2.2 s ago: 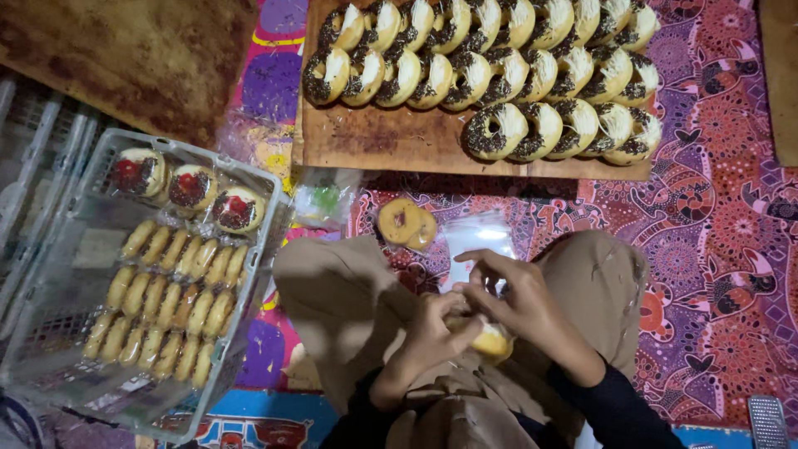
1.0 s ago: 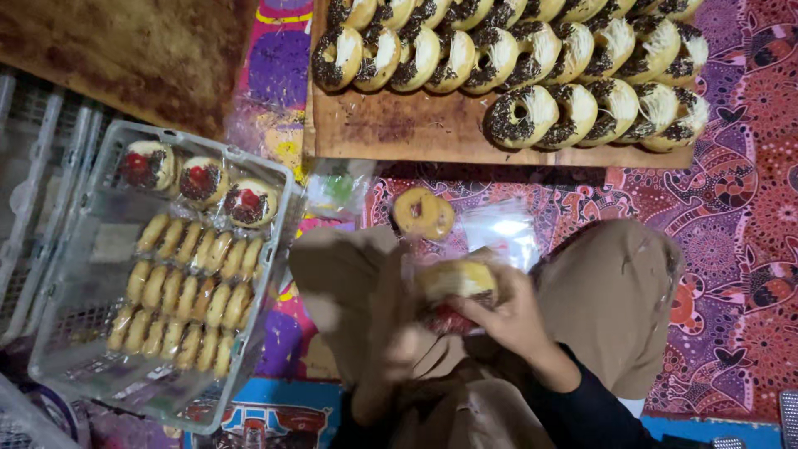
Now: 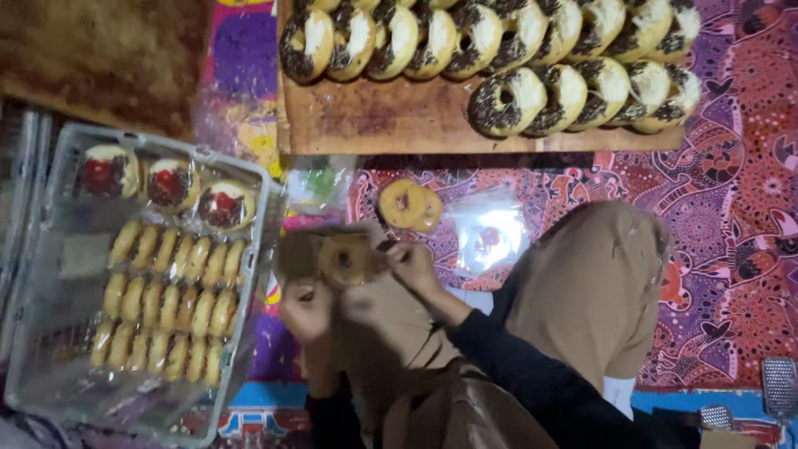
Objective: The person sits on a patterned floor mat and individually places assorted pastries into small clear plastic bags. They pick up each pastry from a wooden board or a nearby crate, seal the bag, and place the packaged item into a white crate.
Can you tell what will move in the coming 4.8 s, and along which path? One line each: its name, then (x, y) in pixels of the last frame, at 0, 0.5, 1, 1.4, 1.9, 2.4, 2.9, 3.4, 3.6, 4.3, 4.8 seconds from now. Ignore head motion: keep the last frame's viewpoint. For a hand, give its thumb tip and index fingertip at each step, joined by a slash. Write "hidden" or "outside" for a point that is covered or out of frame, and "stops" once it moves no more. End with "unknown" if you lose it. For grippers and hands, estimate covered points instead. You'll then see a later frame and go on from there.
bagged chocolate and cheese donut: (345, 259) (391, 204) (365, 200) stops
chocolate and cheese donut: (507, 101) (507, 101) (507, 101) (507, 101) (507, 101) (486, 169) (414, 230) (477, 341) (479, 347) (421, 270) (364, 262)
clear plastic bag with red logo: (487, 233) (478, 235) (481, 235) (496, 227) (440, 227) (370, 205) (411, 229) (472, 327) (478, 334) (423, 273) (364, 255)
left hand: (317, 284)/(314, 291) (386, 211)/(368, 201) (471, 226)/(458, 210) (523, 246)/(533, 222) (386, 185)/(405, 178) (327, 206)/(360, 171) (390, 226)/(400, 185) (456, 302)/(449, 306) (449, 311)/(442, 319) (452, 338)/(448, 316) (315, 268)/(319, 265)
right hand: (395, 258)/(392, 260) (488, 223)/(490, 211) (485, 218)/(484, 210) (524, 260)/(517, 228) (476, 261)/(448, 224) (487, 203)/(522, 141) (458, 280)/(466, 253) (462, 306)/(467, 288) (477, 334)/(448, 312) (435, 310)/(442, 265) (406, 250)/(402, 255)

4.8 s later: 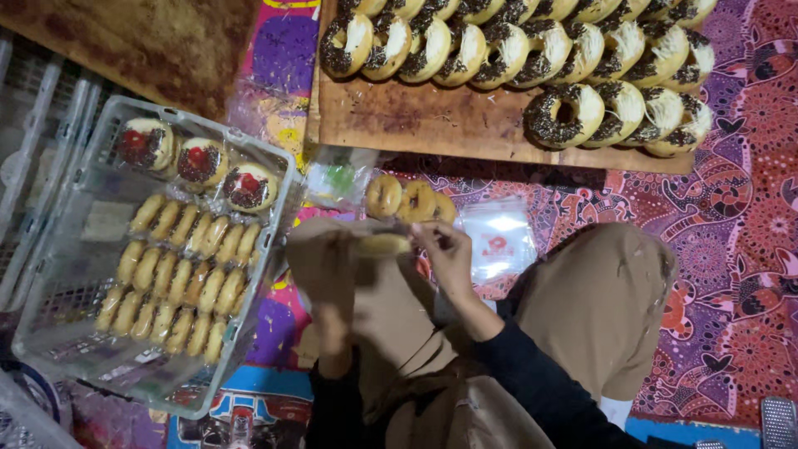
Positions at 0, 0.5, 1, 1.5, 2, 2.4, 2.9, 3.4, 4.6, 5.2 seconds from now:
bagged chocolate and cheese donut: (383, 196) (383, 196) (381, 200) (256, 254) hidden hidden hidden hidden hidden hidden
bagged chocolate and cheese donut: (416, 202) (416, 202) (412, 201) (408, 199) (425, 208) (360, 272) (140, 225) (171, 221) stops
bagged golden donut: (440, 211) (440, 211) (440, 211) (426, 207) (404, 238) (381, 270) (166, 217) (199, 221) stops
chocolate and cheese donut: (382, 246) (373, 258) (372, 206) (234, 274) (230, 242) (235, 238) stops
clear plastic bag with red logo: (382, 239) (373, 259) (372, 207) (234, 273) (230, 242) stops
clear plastic bag with red logo: (496, 241) (496, 241) (496, 241) (496, 241) (496, 241) (496, 241) (496, 241) (503, 242) (545, 212) (530, 214)
left hand: (340, 238)/(343, 237) (338, 246)/(327, 246) (336, 240)/(312, 227) (268, 268)/(191, 244) (258, 261)/(206, 209) (345, 284)/(297, 240) (185, 227)/(99, 204) (189, 230)/(127, 211) (571, 245)/(584, 226) (513, 191)/(513, 167)
right hand: (423, 238)/(418, 243) (374, 288)/(376, 233) (373, 216)/(376, 170) (393, 218)/(413, 186) (421, 227)/(413, 178) (359, 276)/(361, 241) (594, 237)/(573, 223) (518, 220)/(515, 203) (557, 261)/(557, 242) (517, 230)/(546, 185)

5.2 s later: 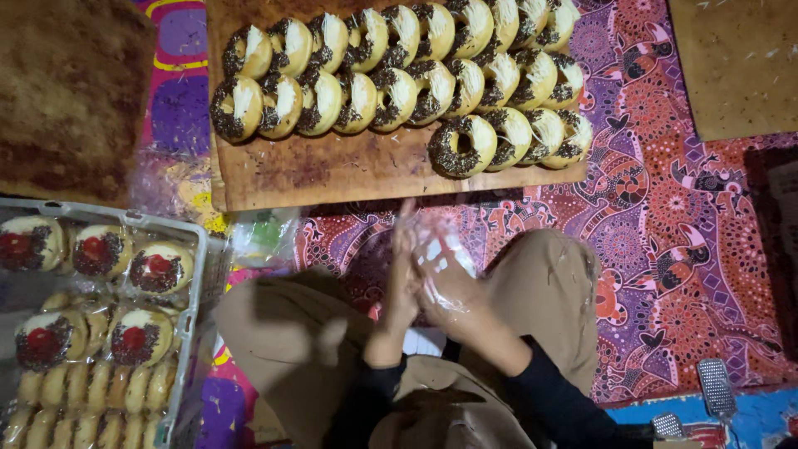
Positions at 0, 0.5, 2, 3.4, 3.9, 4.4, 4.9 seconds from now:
chocolate and cheese donut: (463, 146) (458, 149) (403, 282) (411, 300) (342, 310) (284, 314) (359, 238)
clear plastic bag with red logo: (430, 256) (333, 251) (400, 298) (414, 305) (342, 302) (285, 314) (359, 238)
left hand: (404, 242)/(404, 214) (302, 238)/(345, 215) (390, 280)/(403, 268) (405, 362)/(382, 328) (295, 290)/(295, 286) (261, 335)/(258, 340) (348, 251)/(328, 248)
right hand: (417, 278)/(436, 227) (469, 177)/(477, 121) (423, 346)/(417, 341) (418, 329)/(429, 292) (374, 255)/(371, 269) (374, 293)/(388, 292) (428, 252)/(427, 244)

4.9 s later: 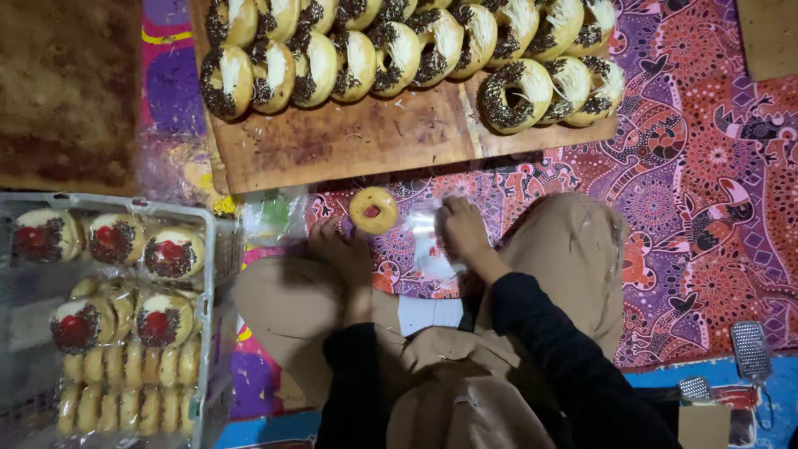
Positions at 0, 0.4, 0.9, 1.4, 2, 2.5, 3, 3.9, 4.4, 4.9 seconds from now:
chocolate and cheese donut: (515, 96) (515, 96) (515, 96) (515, 96) (515, 96) (515, 90) (484, 241) (454, 297) (490, 398) (417, 326)
clear plastic bag with red logo: (435, 241) (433, 234) (493, 219) (523, 223) (418, 234) (405, 215) (405, 221) (453, 309) (491, 411) (418, 337)
left hand: (360, 225)/(339, 222) (434, 268)/(421, 255) (497, 259)/(513, 229) (539, 279)/(554, 248) (395, 199)/(405, 192) (362, 193)/(382, 176) (371, 215)/(378, 194) (431, 282)/(408, 250) (468, 349)/(466, 345) (387, 344)/(399, 332)
right hand: (445, 221)/(444, 213) (436, 214)/(440, 211) (496, 265)/(491, 241) (490, 249)/(493, 205) (538, 320)/(522, 307) (531, 139)/(545, 49) (503, 280)/(525, 216) (474, 354)/(468, 349) (477, 362)/(459, 341) (605, 248)/(613, 216)

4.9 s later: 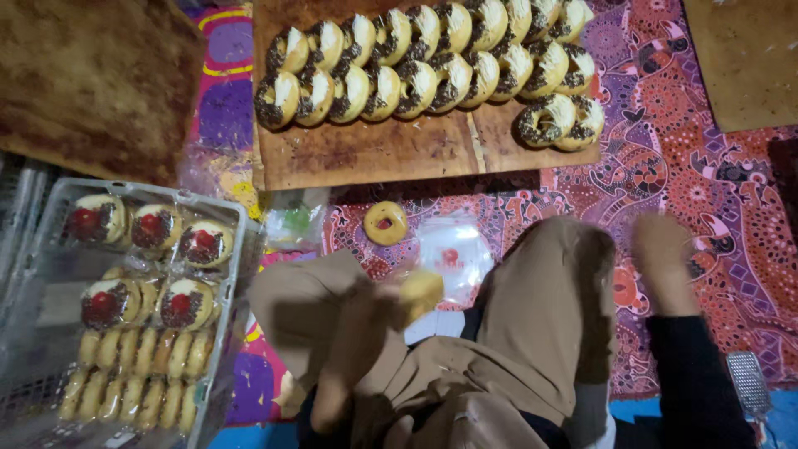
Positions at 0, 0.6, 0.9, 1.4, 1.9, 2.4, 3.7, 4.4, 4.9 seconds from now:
chocolate and cheese donut: (418, 293) (382, 304) (355, 290) (309, 254) (361, 229) (377, 220) stops
chocolate and cheese donut: (546, 121) (546, 121) (546, 121) (546, 121) (546, 121) (546, 121) (545, 127) (401, 247) (423, 328)
clear plastic bag with red logo: (418, 293) (383, 303) (356, 283) (309, 254) (361, 229) (377, 220) stops
clear plastic bag with red logo: (451, 256) (451, 256) (451, 256) (451, 256) (441, 260) (441, 258) (374, 233) (397, 247) (423, 317)
left hand: (390, 306)/(402, 298) (350, 275)/(358, 273) (325, 260)/(337, 261) (268, 280)/(273, 275) (347, 250)/(339, 247) (405, 248)/(388, 234) (343, 227)/(367, 219) (361, 249)/(383, 214) (393, 276)/(393, 264)
right hand: (578, 224)/(582, 195) (388, 280)/(386, 274) (371, 238)/(365, 248) (345, 261)/(348, 261) (454, 250)/(452, 231) (448, 240)/(445, 230) (564, 157)/(571, 96) (413, 277)/(429, 230) (417, 285)/(425, 281)

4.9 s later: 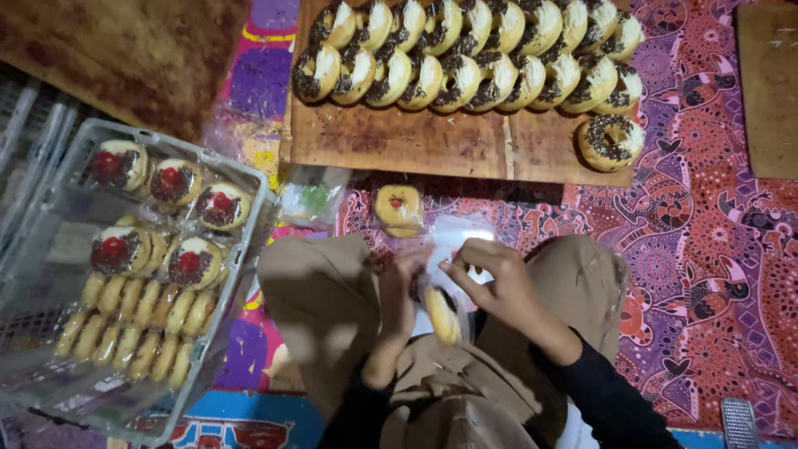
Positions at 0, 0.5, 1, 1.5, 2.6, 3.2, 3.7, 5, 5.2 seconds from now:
chocolate and cheese donut: (441, 313) (447, 339) (376, 229) (403, 289) (400, 290) (341, 273) (399, 207) (409, 193) (409, 193)
clear plastic bag with red logo: (441, 303) (447, 330) (373, 229) (399, 284) (396, 276) (341, 271) (400, 205) (409, 193) (409, 193)
clear plastic bag with red logo: (459, 243) (459, 243) (459, 243) (459, 243) (459, 243) (459, 243) (458, 248) (448, 198) (442, 200)
left hand: (420, 257)/(419, 246) (445, 294)/(442, 304) (359, 276)/(354, 240) (359, 260)/(377, 248) (364, 251)/(365, 247) (310, 284)/(306, 289) (394, 224)/(383, 213) (414, 189)/(426, 185) (404, 195)/(419, 189)
right hand: (448, 268)/(456, 267) (466, 296)/(445, 272) (626, 234)/(649, 224) (409, 291)/(415, 259) (417, 229)/(402, 242) (402, 272)/(407, 276) (468, 239)/(465, 223) (607, 187)/(680, 120) (612, 172)/(641, 112)

